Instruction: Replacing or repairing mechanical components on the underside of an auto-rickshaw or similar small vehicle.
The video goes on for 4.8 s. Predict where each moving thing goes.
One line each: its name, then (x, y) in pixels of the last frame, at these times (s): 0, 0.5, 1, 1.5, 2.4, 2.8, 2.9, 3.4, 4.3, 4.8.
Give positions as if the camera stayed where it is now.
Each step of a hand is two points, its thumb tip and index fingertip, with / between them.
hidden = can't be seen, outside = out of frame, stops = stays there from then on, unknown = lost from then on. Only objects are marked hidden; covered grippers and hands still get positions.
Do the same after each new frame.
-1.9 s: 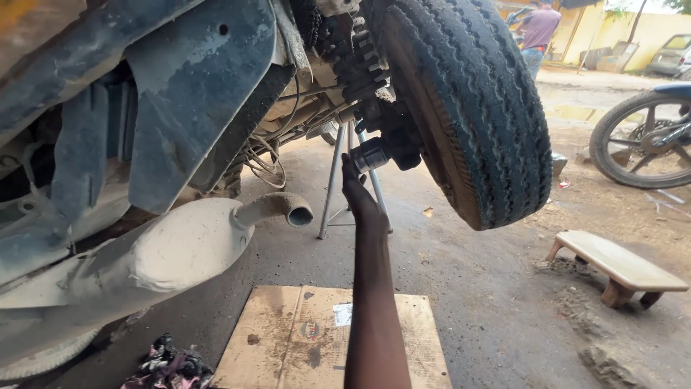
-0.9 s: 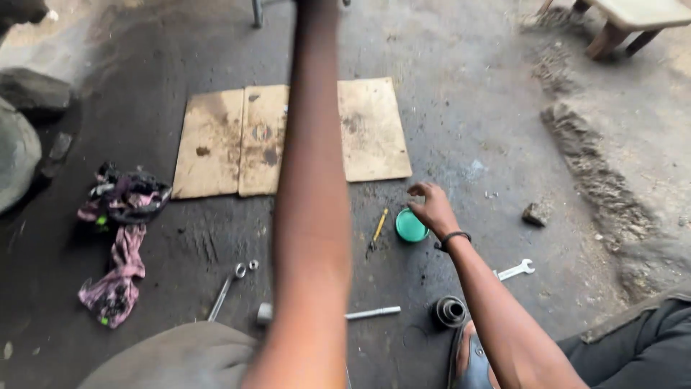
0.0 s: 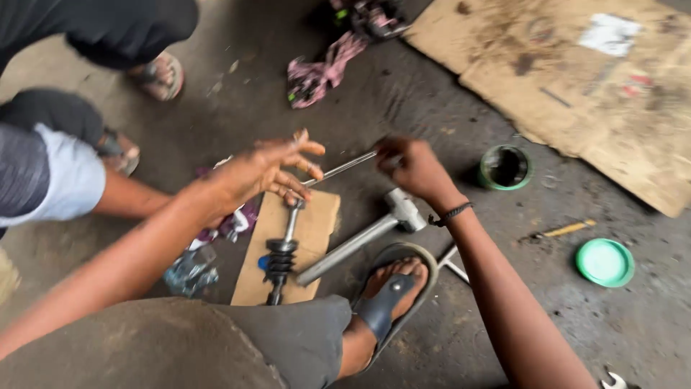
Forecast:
small blue plastic cap: (263, 263) (263, 263) (263, 263) (245, 253) (235, 250) (358, 149) (472, 100) (621, 124) (626, 101) (628, 115)
left hand: (303, 140)/(323, 154) (297, 204)/(300, 192) (277, 259)/(281, 243) (285, 268)/(282, 248) (266, 260)/(264, 245) (376, 163)/(377, 152) (464, 131)/(462, 116) (576, 131)/(592, 89) (563, 102)/(567, 93) (578, 121)/(579, 119)
right hand: (396, 164)/(388, 152) (455, 206)/(446, 193) (559, 130)/(551, 116) (446, 172)/(430, 156) (447, 167)/(439, 156) (488, 112)/(470, 126) (514, 102)/(505, 122) (615, 126)/(602, 124) (611, 112)/(605, 102) (599, 123)/(598, 115)

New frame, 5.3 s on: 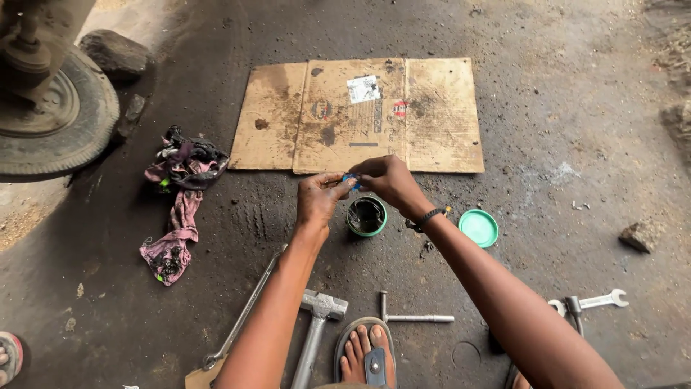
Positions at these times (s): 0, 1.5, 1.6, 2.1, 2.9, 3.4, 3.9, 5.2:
green grease tub: (367, 216) (368, 225) (366, 224) (351, 222) (354, 221) (355, 224) (365, 220) (358, 220)
left hand: (353, 183)/(348, 176) (350, 228)/(358, 220) (349, 228)/(353, 221) (352, 231)/(345, 229) (352, 210)/(351, 218) (355, 219)/(351, 209) (363, 223)/(365, 208) (347, 224)/(354, 219)
right hand: (357, 176)/(352, 172) (361, 243)/(376, 204) (360, 244)/(374, 203) (354, 241)/(358, 199) (355, 240)/(363, 198) (353, 240)/(359, 200) stops

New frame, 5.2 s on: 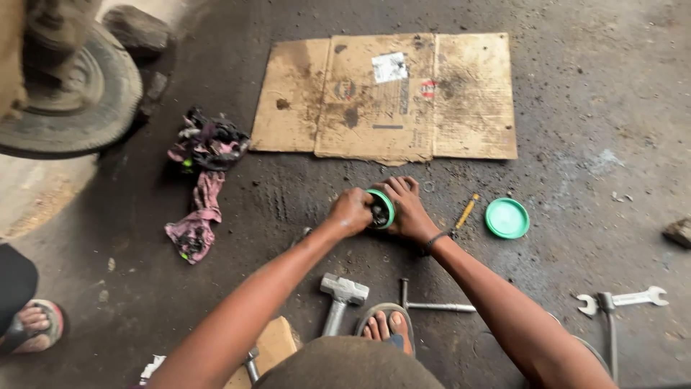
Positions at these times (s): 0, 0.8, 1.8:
left hand: (366, 213)/(374, 209) (356, 228)/(368, 216) (363, 224)/(359, 221)

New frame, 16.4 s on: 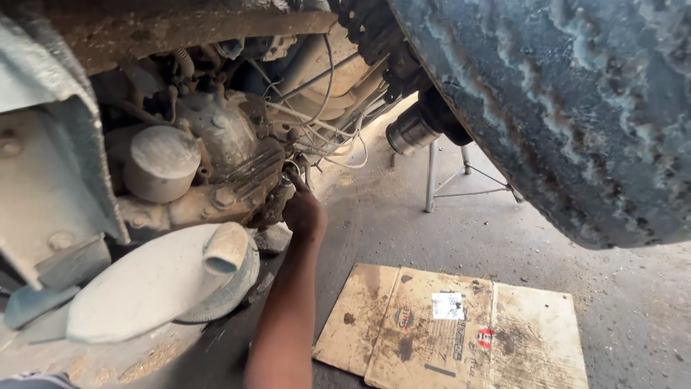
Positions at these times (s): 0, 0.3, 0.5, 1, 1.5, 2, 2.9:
green grease tub: hidden hidden (441, 381) (495, 347) (464, 349) (456, 354) (521, 357)
left hand: (305, 200)/(284, 172) (373, 284)/(354, 251) (349, 315)/(390, 292) (395, 374)/(444, 344) outside/(433, 343) (417, 384)/(433, 335) (356, 349)/(413, 322)

